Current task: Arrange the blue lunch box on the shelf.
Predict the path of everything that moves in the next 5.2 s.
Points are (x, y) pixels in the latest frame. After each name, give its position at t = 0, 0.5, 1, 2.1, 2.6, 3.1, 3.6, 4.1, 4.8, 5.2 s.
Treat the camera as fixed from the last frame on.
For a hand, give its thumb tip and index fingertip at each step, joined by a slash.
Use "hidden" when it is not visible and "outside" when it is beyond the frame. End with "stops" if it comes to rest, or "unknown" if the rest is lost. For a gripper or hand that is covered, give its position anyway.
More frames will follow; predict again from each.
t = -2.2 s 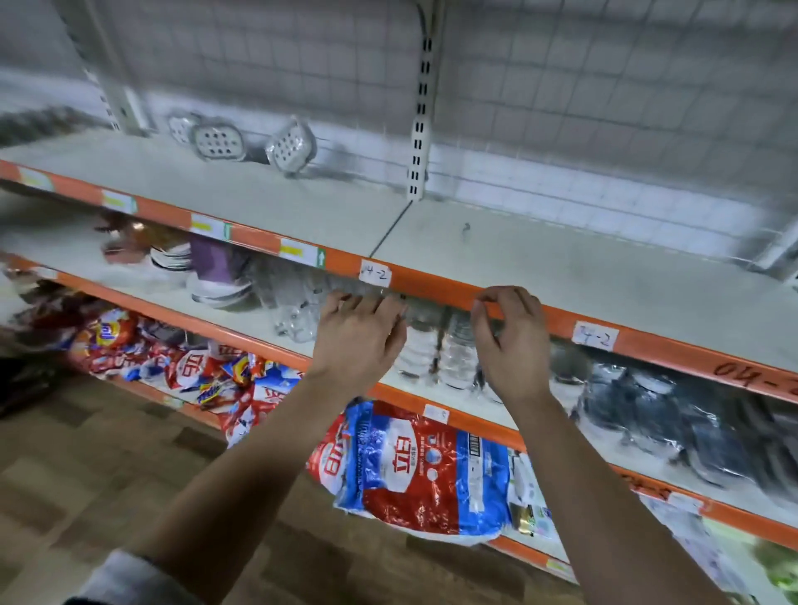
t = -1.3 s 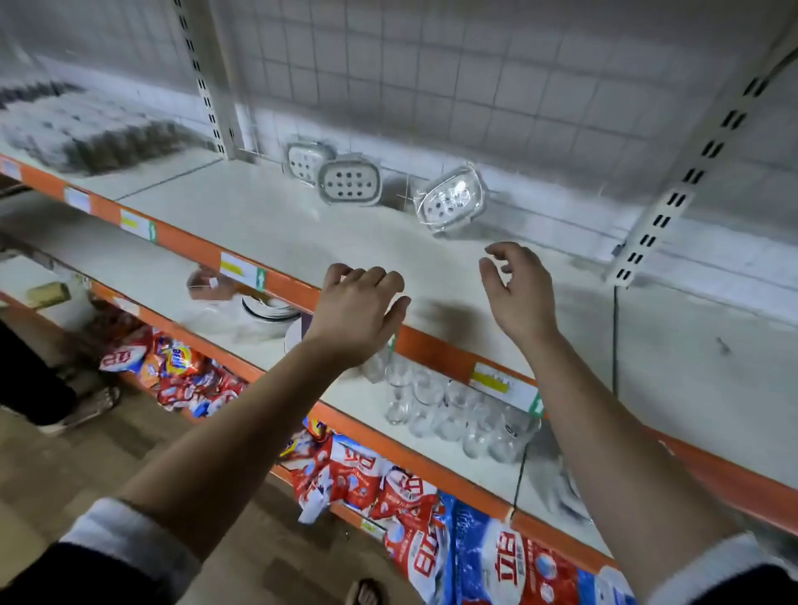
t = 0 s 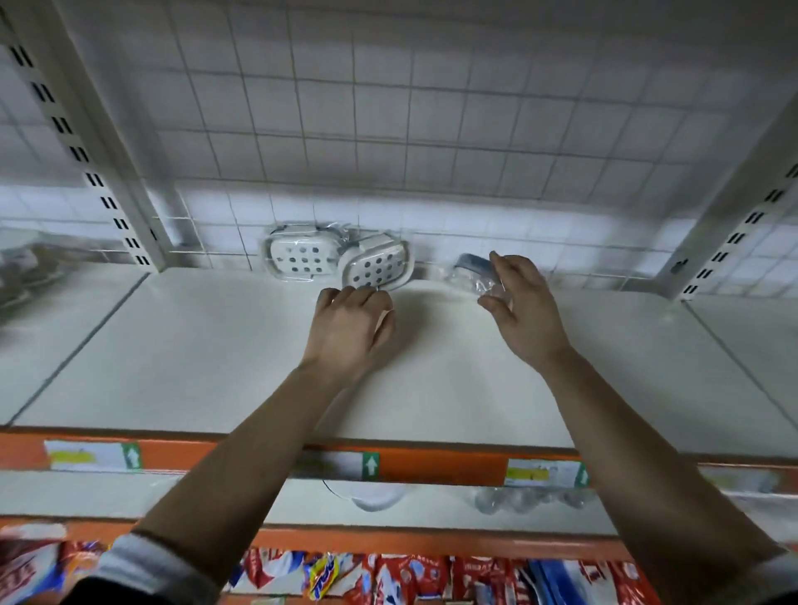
blue-lidded lunch box: (480, 277) (468, 294) (491, 302) outside outside outside outside outside outside outside
blue-lidded lunch box: (375, 264) (375, 261) (400, 273) (771, 481) outside outside outside outside outside outside
left hand: (384, 313)/(380, 315) (355, 263)/(348, 246) (397, 306)/(384, 264) (794, 552)/(770, 496) outside outside outside outside outside outside
right hand: (483, 298)/(492, 259) (458, 319)/(465, 309) (470, 327)/(498, 324) outside outside outside outside outside outside outside

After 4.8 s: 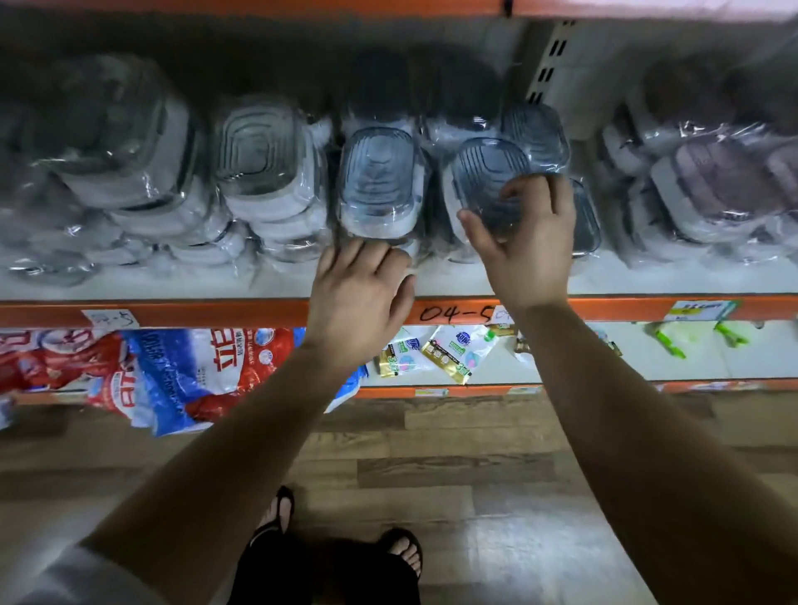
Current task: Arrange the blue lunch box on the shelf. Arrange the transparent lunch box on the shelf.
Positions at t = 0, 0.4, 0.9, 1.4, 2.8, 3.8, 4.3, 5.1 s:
left hand: (402, 274)/(393, 266) (368, 294)/(358, 297) outside unknown
right hand: (467, 213)/(505, 200) (459, 216)/(477, 198) (100, 301)/(120, 269) unknown

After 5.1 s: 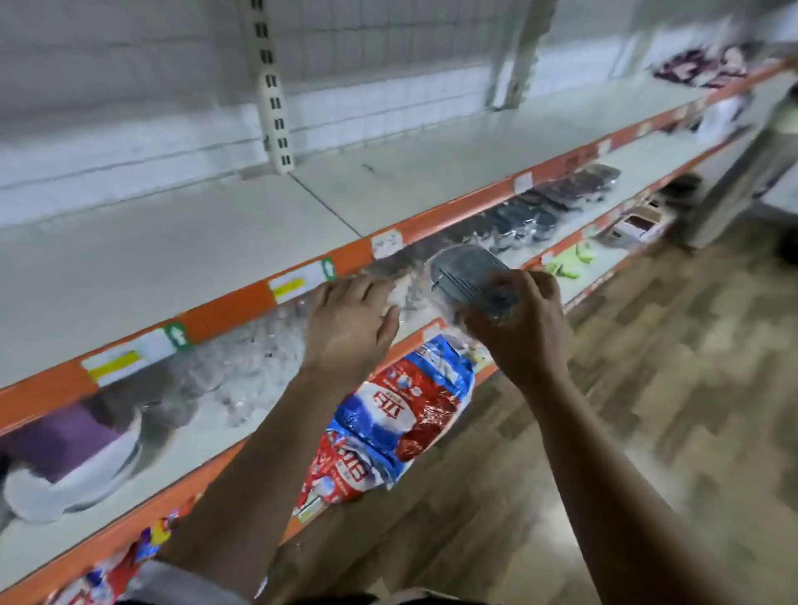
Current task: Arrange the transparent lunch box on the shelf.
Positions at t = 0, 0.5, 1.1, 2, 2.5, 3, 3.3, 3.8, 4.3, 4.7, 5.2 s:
blue-lidded lunch box: (471, 282) (635, 281) (630, 227) (554, 206) (551, 213) stops
transparent grey-lidded lunch box: hidden (388, 271) (388, 271) (388, 271) (388, 271) (388, 271) (388, 271) (391, 271) (432, 293) (502, 272) (427, 200)
transparent grey-lidded lunch box: hidden (429, 253) (429, 253) (429, 253) (429, 253) (429, 253) (429, 253) (428, 250) (474, 266) (554, 243) (505, 169)
left hand: (391, 309)/(383, 296) (568, 289)/(559, 277) (594, 233)/(584, 229) (566, 236)/(553, 235) (552, 255)/(538, 253) (485, 297)/(470, 289) (429, 281)/(405, 268) (417, 271)/(398, 276) (463, 299)/(445, 305) (547, 283)/(522, 287) (452, 202)/(428, 200)
right hand: (464, 314)/(491, 285) (639, 296)/(656, 284) (640, 231)/(650, 223) (564, 199)/(560, 197) (554, 217)/(545, 215) (494, 267)/(485, 261) (447, 267)/(436, 251) (429, 264)/(429, 254) (482, 284)/(478, 273) (567, 264)/(559, 248) (514, 184)/(508, 167)

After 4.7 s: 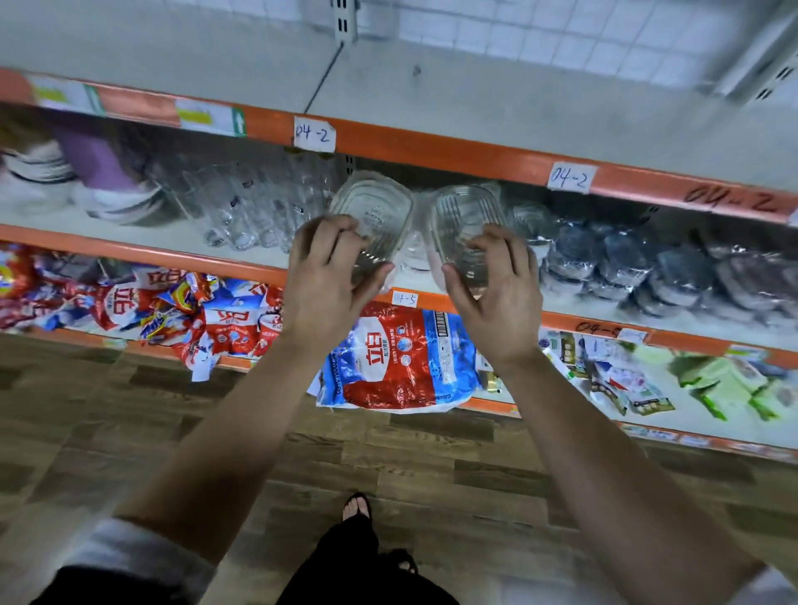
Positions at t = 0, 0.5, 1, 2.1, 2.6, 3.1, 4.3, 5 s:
transparent grey-lidded lunch box: (370, 220) (349, 86) (367, 58) (385, 43) stops
transparent grey-lidded lunch box: (466, 232) (485, 102) (449, 80) (448, 79) outside outside stops
left hand: (387, 258)/(361, 245) (350, 93)/(326, 78) (341, 60)/(356, 38) (307, 44)/(306, 42) (304, 39)/(302, 45) (301, 37)/(299, 30) (383, 249)/(383, 232) (386, 219)/(374, 212)
right hand: (451, 263)/(472, 245) (476, 126)/(495, 103) (451, 91)/(456, 87) (434, 93)/(461, 72) (378, 10)/outside (389, 33)/(400, 5) (424, 253)/(432, 238) (410, 220)/(425, 216)

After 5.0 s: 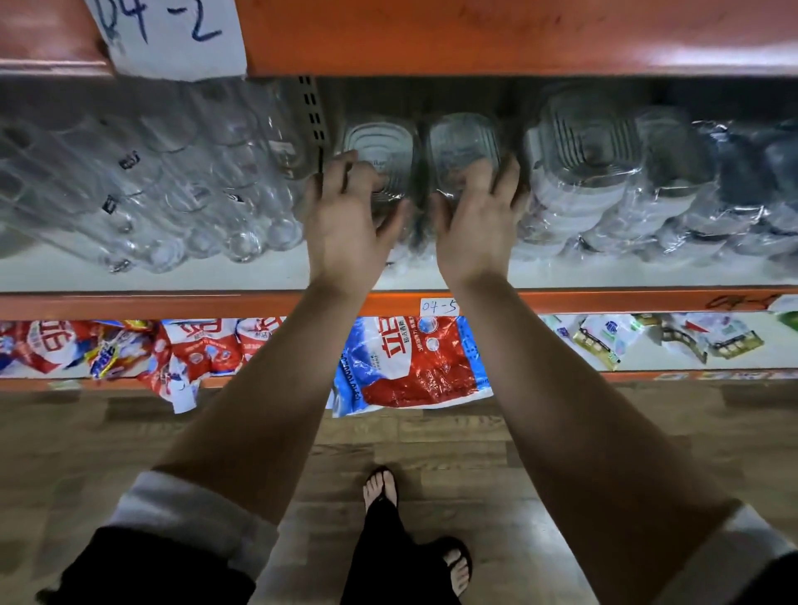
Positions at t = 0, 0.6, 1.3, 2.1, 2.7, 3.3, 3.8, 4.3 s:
transparent grey-lidded lunch box: (378, 162) (349, 256) outside outside outside stops
transparent grey-lidded lunch box: (464, 156) (488, 235) outside outside outside outside outside outside
left hand: (399, 201)/(373, 186) (367, 308)/(335, 291) (345, 1)/outside outside outside outside outside (411, 281)/(408, 265)
right hand: (441, 191)/(467, 178) (466, 291)/(496, 264) outside outside outside outside outside (612, 289)/(612, 245)

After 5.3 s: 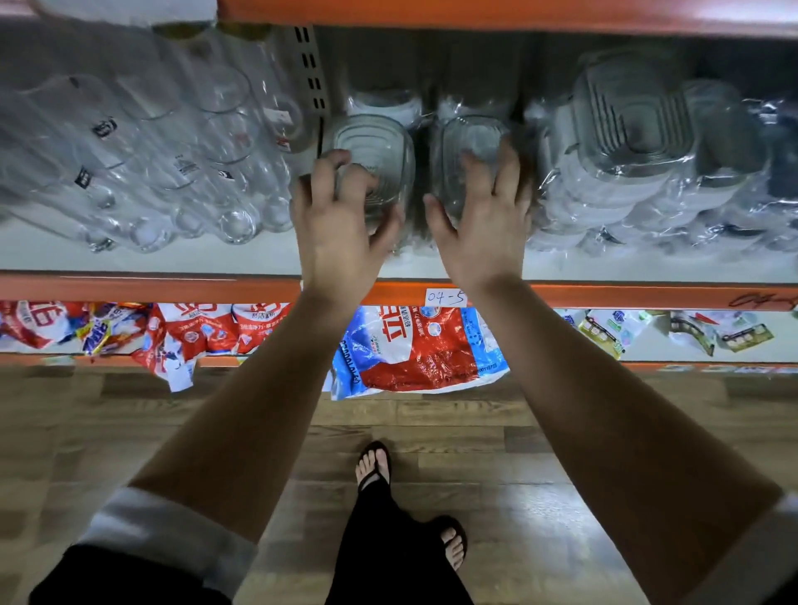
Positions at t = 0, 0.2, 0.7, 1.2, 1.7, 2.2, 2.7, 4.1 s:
transparent grey-lidded lunch box: (370, 165) (361, 179) (352, 253) hidden hidden outside outside outside
transparent grey-lidded lunch box: (475, 162) (472, 163) (501, 243) hidden hidden hidden hidden hidden
left hand: (390, 203)/(364, 188) (377, 220)/(350, 204) (376, 313)/(339, 289) unknown
right hand: (430, 195)/(465, 153) (438, 189)/(470, 160) (462, 286)/(496, 253) unknown

